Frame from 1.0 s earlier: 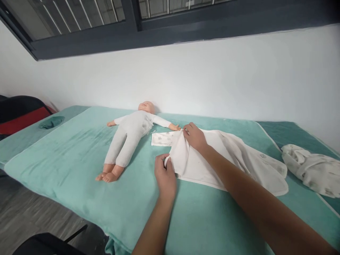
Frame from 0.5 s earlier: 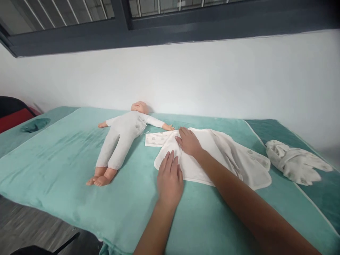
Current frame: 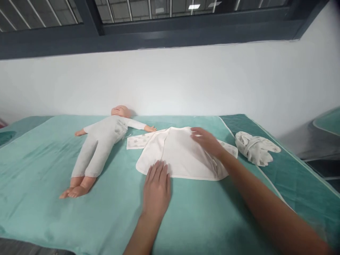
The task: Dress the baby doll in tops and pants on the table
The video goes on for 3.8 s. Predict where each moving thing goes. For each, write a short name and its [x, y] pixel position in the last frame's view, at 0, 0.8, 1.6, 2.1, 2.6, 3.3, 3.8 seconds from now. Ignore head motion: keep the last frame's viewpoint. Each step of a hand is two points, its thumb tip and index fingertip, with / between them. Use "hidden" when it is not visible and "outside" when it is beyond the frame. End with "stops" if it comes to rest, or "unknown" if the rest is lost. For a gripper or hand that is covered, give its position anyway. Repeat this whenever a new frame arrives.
white patterned baby top: [181, 153] [175, 157] stops
left hand: [169, 176]/[170, 166] [197, 126]/[192, 128] [188, 133]/[185, 137] [185, 134]/[185, 136] [189, 133]/[187, 138] [212, 137]/[214, 136] [217, 156]/[208, 161]
right hand: [192, 137]/[191, 132] [204, 165]/[193, 152] [202, 156]/[203, 158] [226, 148]/[234, 151] [235, 134]/[236, 129] [213, 132]/[207, 133] [208, 131]/[207, 132]

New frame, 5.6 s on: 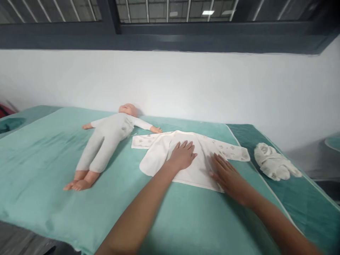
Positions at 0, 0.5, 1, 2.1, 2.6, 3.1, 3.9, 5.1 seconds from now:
baby doll with white cloth body: [112, 128] [112, 128] [112, 130] [188, 144] [189, 145] [199, 150] [194, 151] [198, 146]
white patterned baby top: [186, 159] [208, 165] [208, 165] [208, 165] [178, 165] [181, 162] [181, 160] [169, 157]
left hand: [196, 154]/[195, 147] [100, 139]/[96, 132] [98, 133]/[108, 137] unknown
right hand: [208, 173]/[207, 156] [136, 124]/[142, 120] [121, 113]/[129, 115] [177, 120]/[180, 117] [156, 133]/[159, 129] [162, 139]/[168, 138] [180, 127]/[181, 125] [211, 132]/[213, 130]

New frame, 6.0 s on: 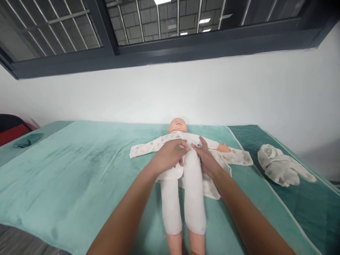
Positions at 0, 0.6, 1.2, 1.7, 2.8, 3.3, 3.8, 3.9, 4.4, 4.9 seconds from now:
baby doll with white cloth body: [185, 154] [183, 157] [177, 154] [175, 154] [176, 158] [174, 160] [175, 156] [175, 156] [177, 160] [177, 160]
white patterned baby top: [173, 156] [173, 157] [168, 156] [168, 156] [200, 168] [199, 166] [205, 164] [198, 161] [179, 159] [175, 158]
left hand: [191, 148]/[189, 154] [164, 178]/[163, 185] [137, 155]/[139, 146] [155, 166]/[155, 174] [202, 140]/[207, 137] [193, 139]/[198, 138] [196, 144]/[199, 138] [198, 143]/[201, 135] [170, 135]/[175, 130] [151, 179]/[154, 176]
right hand: [192, 143]/[200, 137] [193, 144]/[198, 138] [190, 145]/[196, 137] [189, 146]/[194, 137] [208, 157]/[197, 148] [222, 147]/[227, 153] [228, 141]/[212, 143] [211, 151]/[205, 146] [204, 162]/[196, 148] [200, 191]/[195, 176]

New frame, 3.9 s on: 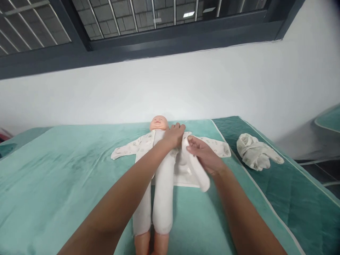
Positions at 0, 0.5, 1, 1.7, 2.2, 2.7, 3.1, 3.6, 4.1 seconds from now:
white patterned baby top: [182, 157] [163, 157] [156, 158] [155, 159] [163, 157] stops
left hand: [181, 140]/[185, 132] [153, 134]/[157, 129] [134, 182]/[137, 178] [136, 189]/[137, 192] [118, 162]/[112, 154] [114, 158]/[114, 152] [113, 160]/[114, 151] [114, 157]/[112, 151] [113, 157]/[111, 152]
right hand: [187, 147]/[183, 143] [182, 159]/[175, 146] [181, 188]/[177, 173] [179, 180]/[173, 177] [211, 151]/[219, 147] [219, 144]/[222, 140] [223, 143]/[227, 142] [217, 145]/[218, 135] [222, 145]/[224, 141]

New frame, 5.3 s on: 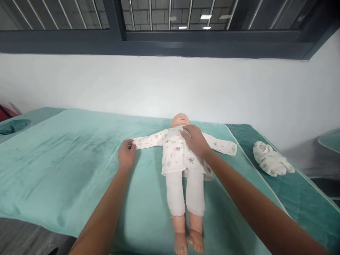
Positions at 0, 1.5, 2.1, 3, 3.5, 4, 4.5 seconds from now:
baby doll with white cloth body: [183, 152] [185, 148] [184, 144] stops
white patterned baby top: [182, 150] [185, 145] [184, 142] [182, 141] stops
white patterned baby pants: [271, 159] [271, 159] [271, 159] [271, 159] [267, 154] [245, 154] [219, 155]
left hand: [135, 145]/[134, 142] [171, 137]/[176, 138] [163, 131]/[168, 132] [135, 135]/[134, 132] [148, 134]/[144, 128] [153, 138]/[152, 133] [163, 162]/[166, 158]
right hand: [182, 132]/[181, 130] [198, 138]/[189, 141] [206, 133]/[197, 132] [242, 145]/[239, 143] [259, 162]/[270, 155] unknown

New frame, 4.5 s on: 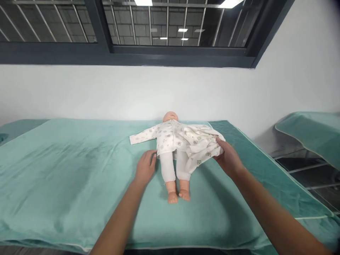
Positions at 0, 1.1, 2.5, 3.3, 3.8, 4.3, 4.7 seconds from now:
white patterned baby pants: [202, 144] [237, 196] [174, 154] [167, 154] [172, 155] [187, 150] [169, 167]
left hand: [157, 156]/[159, 152] [156, 215]/[165, 203] [172, 127]/[166, 129] [169, 96]/[162, 109] [160, 110]/[156, 115] [179, 122]/[167, 125] [186, 105]/[164, 110]
right hand: [215, 139]/[209, 135] [249, 197]/[254, 194] [184, 146]/[173, 138] [183, 116]/[160, 109] [189, 132]/[187, 137] [211, 104]/[227, 108] [200, 151]/[193, 131]

